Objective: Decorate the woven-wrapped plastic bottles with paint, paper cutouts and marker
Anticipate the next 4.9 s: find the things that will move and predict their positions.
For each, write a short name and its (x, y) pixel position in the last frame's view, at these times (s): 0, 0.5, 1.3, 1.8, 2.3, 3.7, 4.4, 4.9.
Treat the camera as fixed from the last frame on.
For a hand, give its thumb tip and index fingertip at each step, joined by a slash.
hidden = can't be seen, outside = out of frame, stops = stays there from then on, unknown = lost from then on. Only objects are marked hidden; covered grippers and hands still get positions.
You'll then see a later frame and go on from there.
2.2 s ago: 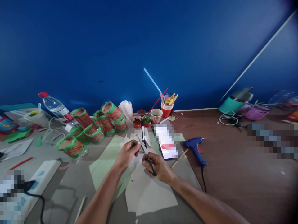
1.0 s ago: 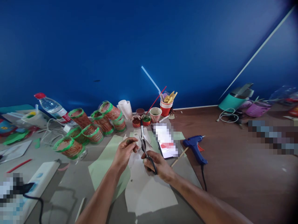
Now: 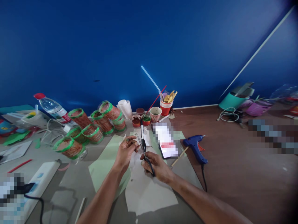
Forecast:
small white paper cutout: (137, 141) (138, 141) (138, 142) (138, 142) (138, 141) (140, 145) (140, 146) (138, 148)
left hand: (139, 142)/(135, 138) (140, 143)/(136, 139) (140, 144)/(136, 139) (139, 143)/(136, 139) (139, 144)/(135, 139) (140, 145)/(137, 145) (141, 145)/(137, 145) (138, 142)/(135, 144)

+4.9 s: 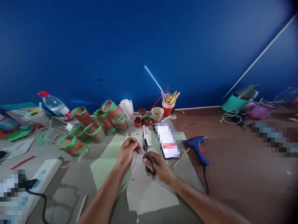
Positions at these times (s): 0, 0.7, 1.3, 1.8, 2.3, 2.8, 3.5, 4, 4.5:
black-handled scissors: (148, 156) (148, 157) (147, 159) (143, 165) (144, 167) stops
small white paper cutout: (140, 147) (140, 148) hidden hidden (142, 149) (144, 150) (144, 154) hidden hidden
left hand: (140, 142)/(136, 143) (139, 141)/(136, 141) (133, 140)/(132, 139) (132, 141)/(133, 140) (140, 147)/(141, 145) (142, 149)/(144, 148) (134, 137)/(132, 135) (120, 131)/(117, 131) (106, 99)/(94, 97)
right hand: (141, 159)/(145, 161) (140, 161)/(145, 162) (148, 170)/(149, 160) (148, 170)/(147, 170) (149, 154)/(145, 151) (148, 155)/(145, 153) (146, 155)/(146, 161) (145, 158)/(144, 164) (148, 157)/(149, 164)

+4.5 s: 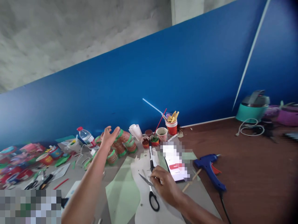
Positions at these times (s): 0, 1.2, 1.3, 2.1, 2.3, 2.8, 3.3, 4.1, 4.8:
small white paper cutout: hidden (150, 179) (150, 179) (157, 168) (154, 168) (152, 169) (155, 163) (147, 176) hidden
woven-wrapped plastic bottle with green bands: (123, 136) (136, 156) (139, 161) (147, 156) (146, 156) (144, 158) (147, 159) (139, 157) (138, 156)
left hand: (118, 127)/(110, 126) (131, 142)/(130, 137) (134, 146)/(134, 142) (147, 171)/(152, 161) (147, 170)/(152, 162) (146, 169)/(147, 162) (146, 170)/(148, 165) (137, 165)/(143, 164) (134, 164)/(145, 164)
right hand: (153, 177)/(154, 185) (151, 181)/(151, 182) (151, 181)/(150, 182) (158, 169)/(160, 172) (155, 170)/(157, 173) (151, 170)/(153, 175) (157, 163)/(157, 169) (149, 176)/(147, 181) (144, 181)/(143, 184)

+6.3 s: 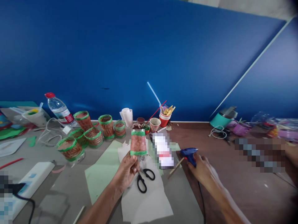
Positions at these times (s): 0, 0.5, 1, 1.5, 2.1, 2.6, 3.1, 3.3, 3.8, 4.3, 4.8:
blue hot glue gun: (189, 154) (197, 141) (165, 140) (164, 143) (163, 144) (163, 144) (162, 145) (162, 145) (160, 147) (159, 148) (158, 149)
left hand: (138, 155)/(136, 159) (137, 154)/(134, 161) (132, 151)/(134, 156) (134, 152)/(135, 155) (136, 152)/(136, 155) (136, 152)/(137, 153) (137, 153)/(136, 152) (137, 152)/(136, 151) (137, 153)/(135, 152) stops
right hand: (191, 160)/(192, 155) (202, 145)/(183, 143) (164, 151)/(155, 150) (161, 153)/(156, 153) (161, 153)/(157, 157) (159, 152)/(157, 157) (158, 152)/(157, 158) (157, 153)/(157, 159) (154, 154)/(156, 158) (151, 156)/(157, 161) (150, 156)/(156, 160)

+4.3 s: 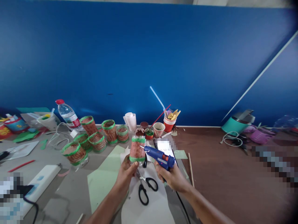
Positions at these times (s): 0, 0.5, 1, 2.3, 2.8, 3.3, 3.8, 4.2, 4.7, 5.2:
left hand: (139, 160)/(137, 157) (137, 159)/(136, 158) (137, 158)/(136, 158) (136, 158)/(135, 159) (136, 158)/(135, 162) (133, 158)/(134, 165) stops
right hand: (152, 165)/(159, 171) (151, 165)/(158, 169) (152, 164)/(158, 168) (152, 164)/(158, 169) (153, 164)/(157, 168) (157, 161)/(157, 163) (158, 159)/(158, 163) (157, 160)/(159, 164) (155, 162)/(159, 165) (157, 161)/(162, 167)

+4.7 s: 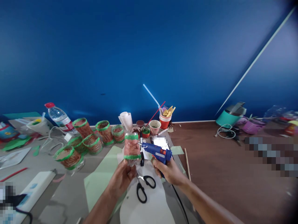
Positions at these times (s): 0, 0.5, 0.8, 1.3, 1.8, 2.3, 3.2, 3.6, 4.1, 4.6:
blue hot glue gun: (158, 153) (159, 153) (158, 154) (159, 152) (158, 152) (158, 152) (179, 163) (187, 168) (187, 170) (188, 177)
left hand: (128, 160)/(132, 163) (128, 160)/(131, 163) (127, 160)/(132, 162) (128, 160)/(132, 162) (127, 160)/(132, 161) (125, 158)/(130, 161) (125, 156)/(130, 161) (125, 156)/(131, 159) (125, 157)/(132, 158) (124, 157)/(137, 159)
right hand: (151, 160)/(155, 163) (153, 159)/(157, 164) (151, 161)/(156, 166) (153, 160)/(157, 166) (153, 159)/(155, 163) (159, 162)/(150, 158) (183, 172)/(180, 164) (191, 176)/(189, 171) (191, 174)/(187, 162) (136, 174)/(130, 168)

